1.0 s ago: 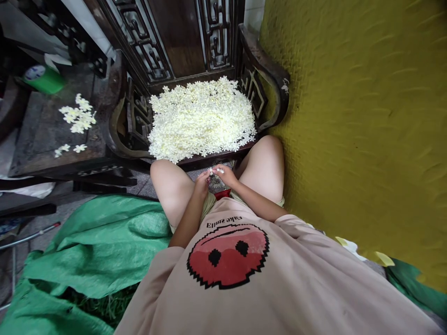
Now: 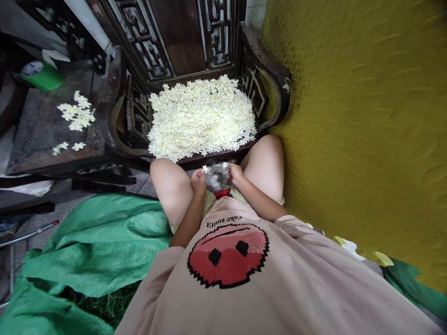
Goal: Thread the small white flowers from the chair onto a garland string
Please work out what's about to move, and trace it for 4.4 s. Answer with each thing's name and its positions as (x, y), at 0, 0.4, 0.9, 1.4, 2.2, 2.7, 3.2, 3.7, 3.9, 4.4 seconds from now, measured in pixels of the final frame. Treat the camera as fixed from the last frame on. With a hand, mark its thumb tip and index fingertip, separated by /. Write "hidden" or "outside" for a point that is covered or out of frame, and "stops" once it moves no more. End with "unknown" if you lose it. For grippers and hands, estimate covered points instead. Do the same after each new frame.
handful of small white flowers: (226, 166) (222, 173) (222, 173) (221, 177) (222, 169) stops
right hand: (223, 165)/(223, 166) (218, 167)/(220, 169) (216, 167)/(216, 168) (214, 167)/(215, 169) (214, 168)/(214, 169) (214, 169)/(216, 168) (211, 170)/(211, 170) stops

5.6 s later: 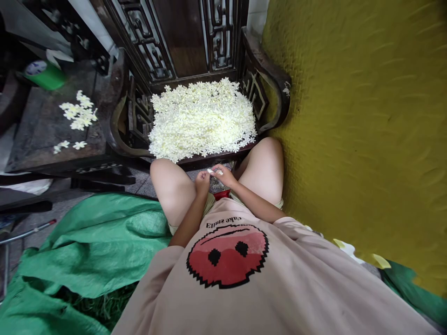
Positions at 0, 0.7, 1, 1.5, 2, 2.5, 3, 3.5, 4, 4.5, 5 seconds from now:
handful of small white flowers: (219, 172) (222, 170) (221, 171) (227, 166) (223, 169) (220, 172) (222, 170) (223, 170) (221, 172) (229, 166) (222, 169)
right hand: (211, 172)/(213, 170) (212, 170)/(212, 171) (211, 170)/(213, 172) (223, 161)/(226, 165) unknown

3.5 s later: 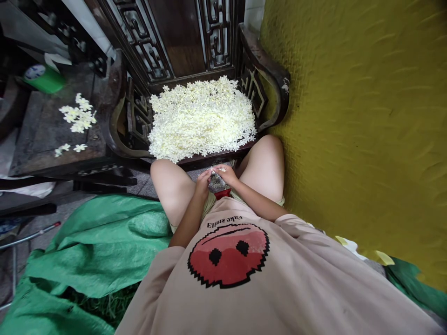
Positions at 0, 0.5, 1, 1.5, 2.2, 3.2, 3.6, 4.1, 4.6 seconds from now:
right hand: (212, 168)/(213, 170) (211, 172)/(213, 173) (227, 162)/(229, 165) (213, 169)/(219, 171) (212, 170)/(212, 170) (213, 168)/(212, 169) (211, 170)/(213, 173) (220, 165)/(222, 168) (212, 171)/(214, 170)

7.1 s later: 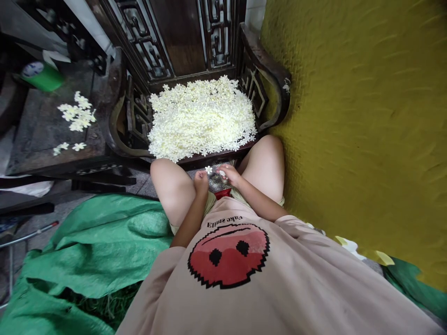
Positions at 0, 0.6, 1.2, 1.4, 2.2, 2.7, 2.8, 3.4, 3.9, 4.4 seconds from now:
right hand: (216, 167)/(218, 167) (211, 171)/(212, 171) (212, 170)/(212, 170) (213, 170)/(212, 170) (212, 170)/(213, 170) (212, 170)/(213, 170) (212, 170)/(213, 170) (212, 170)/(213, 170) (212, 171)/(213, 171) (210, 172)/(211, 174)

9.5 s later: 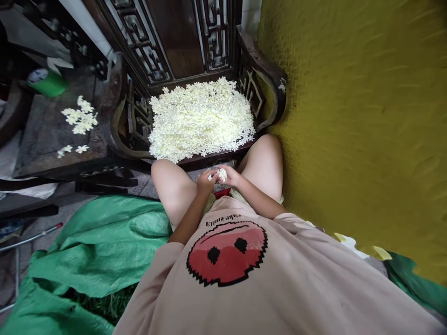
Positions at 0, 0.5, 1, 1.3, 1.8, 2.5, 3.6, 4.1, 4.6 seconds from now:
small white flower: (210, 177) (210, 175) (207, 174) (209, 167) (210, 169) (204, 161) (212, 177) (211, 177) (208, 169)
left hand: (217, 174)/(219, 172) (218, 174)/(217, 168) (214, 170)/(214, 169) (210, 167)/(210, 167) (212, 168)/(208, 170) (203, 158)/(202, 162) (220, 176)/(219, 172) (220, 174)/(219, 172) (211, 169)/(210, 169)

